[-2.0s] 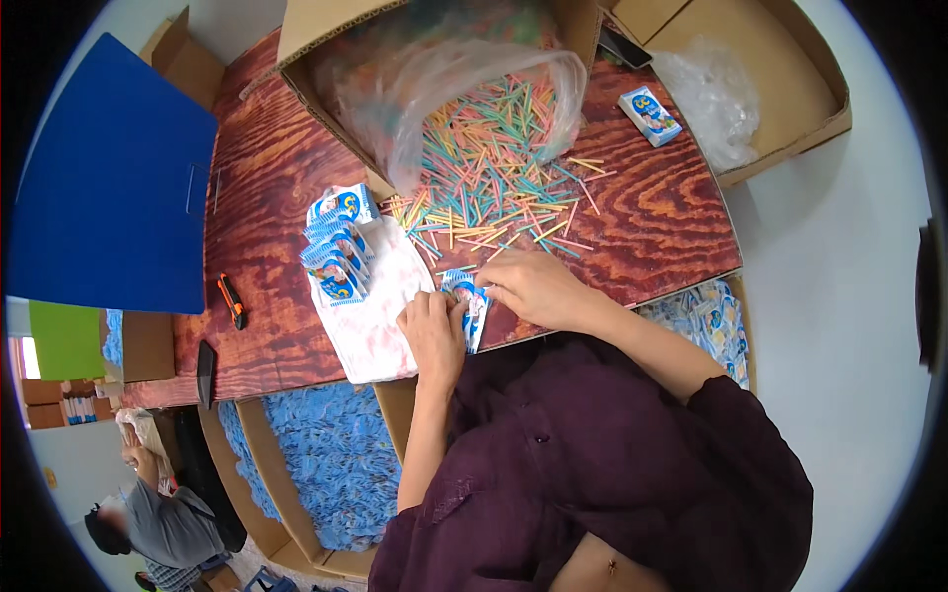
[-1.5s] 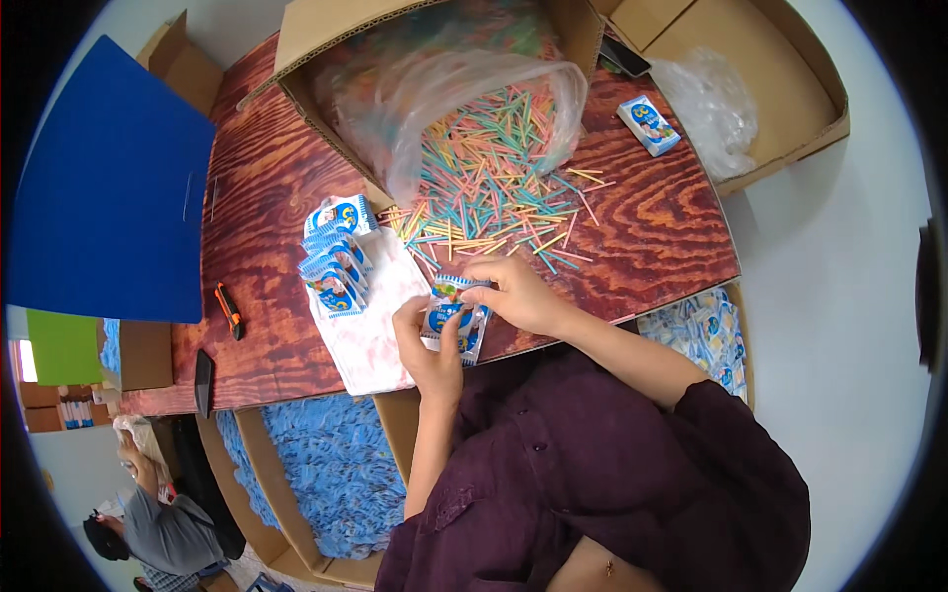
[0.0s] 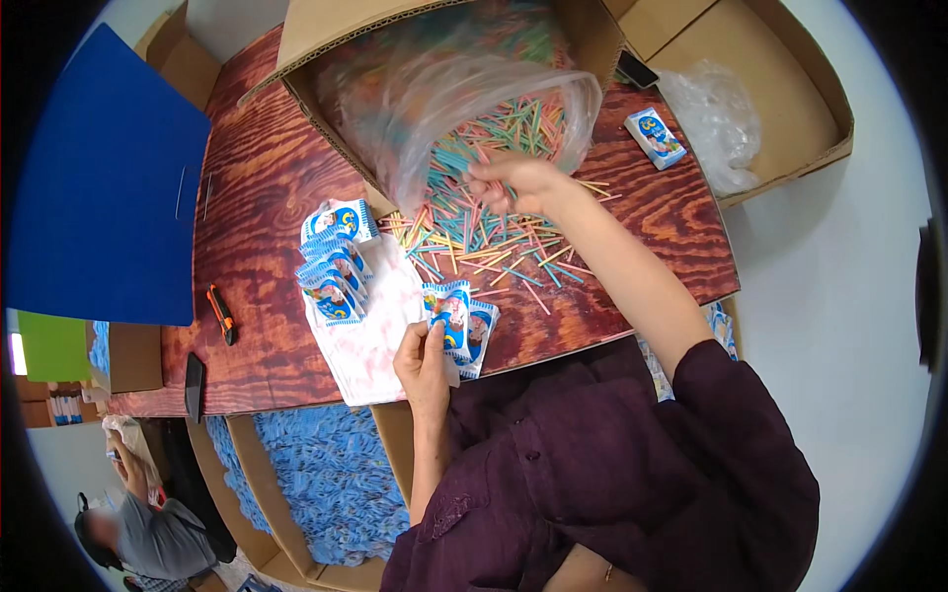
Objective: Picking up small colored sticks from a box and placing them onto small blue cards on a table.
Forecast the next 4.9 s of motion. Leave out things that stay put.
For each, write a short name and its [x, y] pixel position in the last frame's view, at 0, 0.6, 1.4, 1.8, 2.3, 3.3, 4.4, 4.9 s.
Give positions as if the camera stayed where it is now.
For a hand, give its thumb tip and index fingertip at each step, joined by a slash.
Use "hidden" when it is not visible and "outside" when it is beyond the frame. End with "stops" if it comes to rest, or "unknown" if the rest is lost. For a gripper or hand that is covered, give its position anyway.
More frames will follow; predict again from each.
blue and white printed packet: [447, 317] [449, 202] [456, 212] [469, 253] [468, 217] [449, 305] [523, 332] [504, 323]
bunch of colored sticks: [471, 169] [497, 228] [508, 233] [526, 244] [529, 260] [576, 303] [546, 287] [520, 302]
left hand: [437, 327]/[443, 326] [445, 211]/[455, 212] [449, 224]/[458, 223] [451, 262]/[462, 257] [455, 236]/[466, 227] [444, 316]/[452, 310] [498, 344]/[500, 336] [482, 338]/[484, 326]
right hand: [467, 170]/[468, 180] [488, 235]/[485, 235] [492, 229]/[494, 240] [511, 255]/[510, 262] [509, 277]/[513, 287] [547, 315]/[553, 312] [543, 228]/[513, 255] [501, 343]/[470, 284]

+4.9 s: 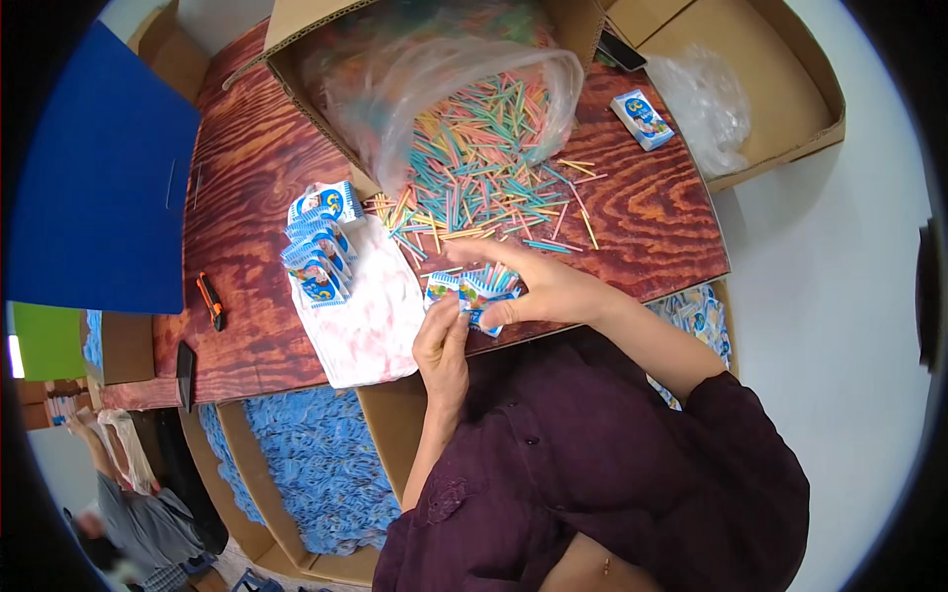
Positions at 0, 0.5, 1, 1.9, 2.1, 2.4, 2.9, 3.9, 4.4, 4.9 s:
blue and white printed packet: [487, 300] [465, 303] [357, 321] [320, 273] [321, 266] [314, 253] [335, 281] stops
blue and white printed packet: [441, 287] [441, 287] [441, 287] [441, 287] [441, 287] [441, 287] [451, 310] [445, 310] [412, 305] [404, 305]
bunch of colored sticks: [501, 277] [470, 298] hidden hidden hidden hidden hidden hidden hidden hidden
left hand: [465, 317]/[468, 304] [459, 323]/[456, 308] [343, 310]/[351, 306] [356, 270]/[281, 272] [357, 257]/[287, 263] [352, 246]/[280, 256] [454, 323]/[439, 318] [427, 309]/[425, 313] [398, 310]/[403, 308] [386, 316]/[393, 314]
right hand: [482, 317]/[452, 259] [493, 310]/[453, 262] [472, 325]/[448, 288] [472, 321]/[461, 300] [474, 322]/[464, 301] [472, 326]/[462, 305] [475, 317]/[469, 298] [453, 292]/[463, 292] [473, 240]/[444, 194] [466, 223]/[451, 202]

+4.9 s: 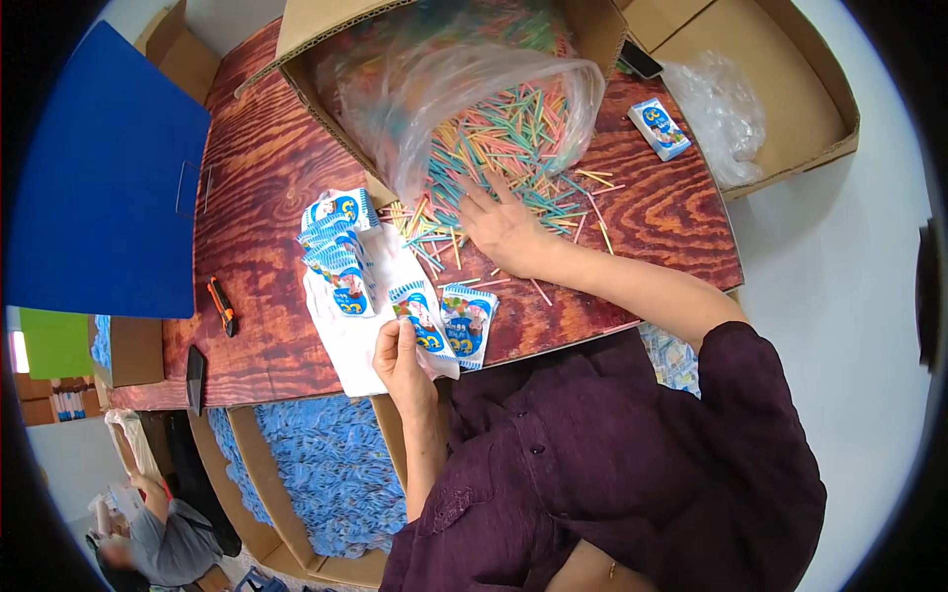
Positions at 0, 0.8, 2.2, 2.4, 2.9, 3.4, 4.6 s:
blue and white printed packet: [422, 318] [427, 313] [589, 339] [589, 340] [504, 338] [530, 330] [505, 327]
bunch of colored sticks: hidden [494, 169] [567, 286] [568, 289] [570, 299] [549, 281] [534, 303]
left hand: [402, 326]/[409, 324] [411, 320]/[416, 316] [552, 326]/[549, 321] [566, 331]/[562, 330] [476, 337]/[480, 332] [504, 330]/[503, 324] [485, 327]/[489, 316]
right hand: [483, 233]/[469, 211] [491, 160]/[480, 169] [536, 291]/[537, 288] [530, 298]/[533, 285] [553, 246]/[538, 263] [546, 226]/[519, 244] [523, 327]/[489, 285]

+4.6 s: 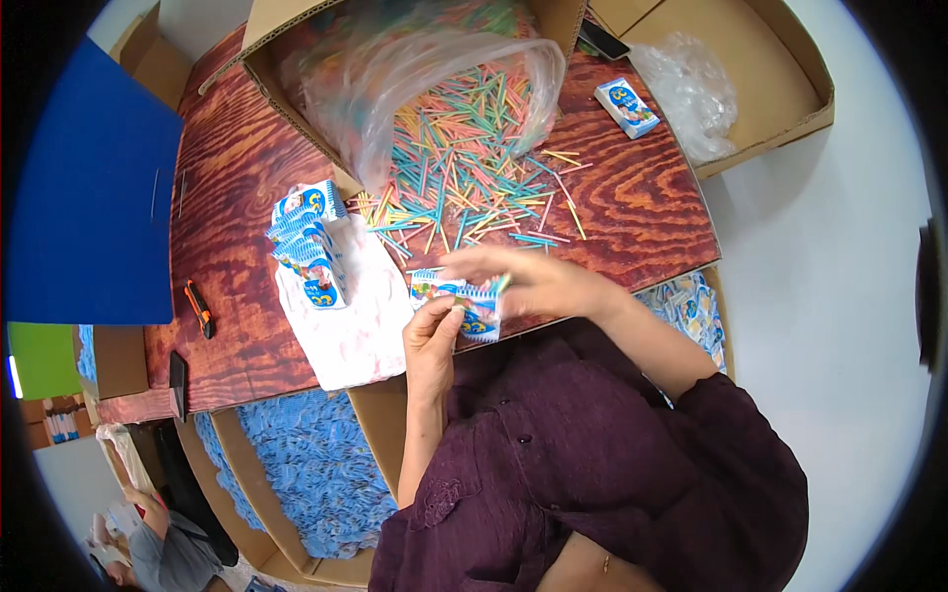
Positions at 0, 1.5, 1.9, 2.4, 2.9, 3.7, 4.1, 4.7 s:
blue and white printed packet: [474, 311] [471, 322] [467, 308] [466, 311] [470, 309] [322, 291] stops
bunch of colored sticks: [499, 283] [459, 303] [472, 296] hidden hidden hidden hidden hidden
left hand: [455, 312]/[458, 301] [452, 315]/[448, 304] [450, 313]/[446, 302] [451, 322]/[443, 307] [474, 321]/[462, 305] [327, 284]/[275, 273] [340, 289]/[276, 278] [431, 319]/[423, 319]
right hand: [489, 306]/[453, 267] [476, 314]/[472, 299] [486, 307]/[493, 295] [502, 314]/[495, 300] [506, 294]/[491, 290] [503, 281]/[494, 277] [493, 285]/[485, 281] [478, 283]/[475, 282]

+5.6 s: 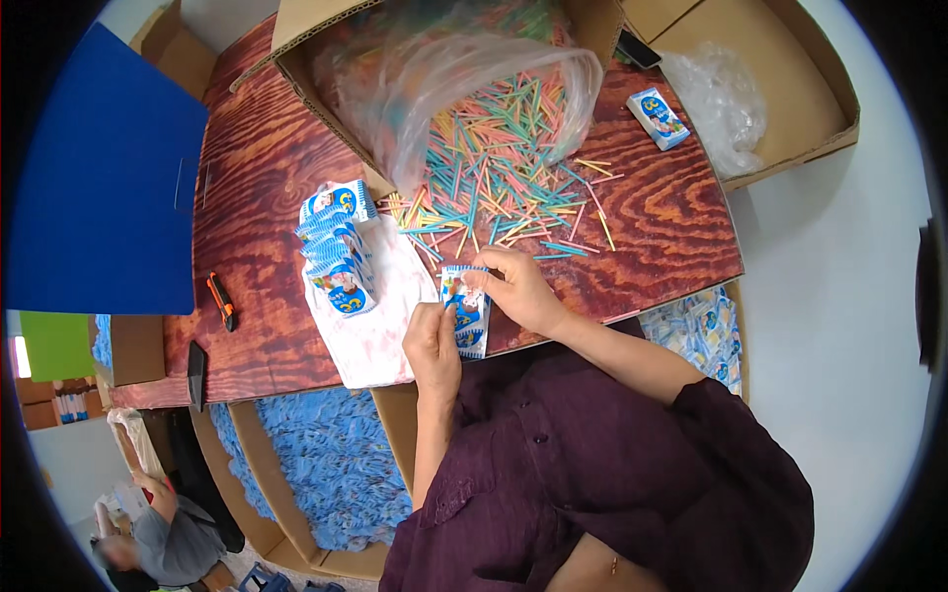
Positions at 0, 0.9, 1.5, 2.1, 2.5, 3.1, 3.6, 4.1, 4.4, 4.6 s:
blue and white printed packet: [465, 302] [475, 284] [458, 308] [451, 308] [465, 291] [550, 230] [472, 229] [457, 252] [501, 254] [595, 256]
bunch of colored sticks: hidden hidden hidden [508, 154] [517, 170] [559, 274] [521, 172] [542, 172] [530, 247] [536, 253]
left hand: [448, 310]/[448, 314] [447, 303]/[453, 303] [436, 313]/[440, 307] [435, 315]/[439, 310] [440, 303]/[444, 298] [491, 239]/[503, 238] [427, 251]/[440, 248] [431, 275]/[440, 267] [456, 269]/[467, 264] [532, 263]/[532, 258]
right hand: [467, 276]/[480, 278] [496, 162]/[506, 133] [499, 144]/[499, 124] [483, 146]/[480, 147] [500, 153]/[487, 168] [511, 267]/[506, 265] [506, 178]/[494, 173] [524, 186]/[526, 186] [515, 260]/[515, 261] [522, 268]/[519, 271]

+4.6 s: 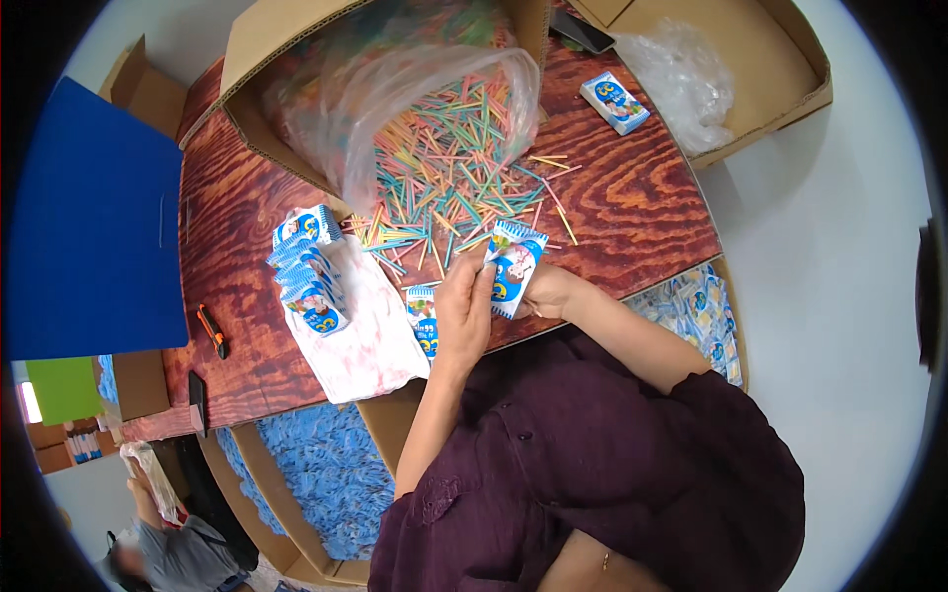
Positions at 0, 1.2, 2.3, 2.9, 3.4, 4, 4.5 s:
blue and white printed packet: [511, 268] [433, 310] [431, 318] [431, 316] [435, 320] [460, 327] [491, 322]
bunch of colored sticks: [495, 257] [527, 283] [524, 270] [505, 202] [526, 240] [536, 254] [507, 285]
left hand: [489, 269]/[490, 264] [417, 316]/[430, 308] [415, 324]/[427, 317] [415, 324]/[428, 319] [420, 327]/[432, 324] [443, 340]/[450, 334] [473, 337]/[476, 329]
right hand: [482, 274]/[480, 277] [500, 296]/[506, 286] [504, 280]/[504, 282] [488, 207]/[495, 213] [493, 244]/[498, 246] [515, 255]/[507, 277] [500, 224]/[465, 272]

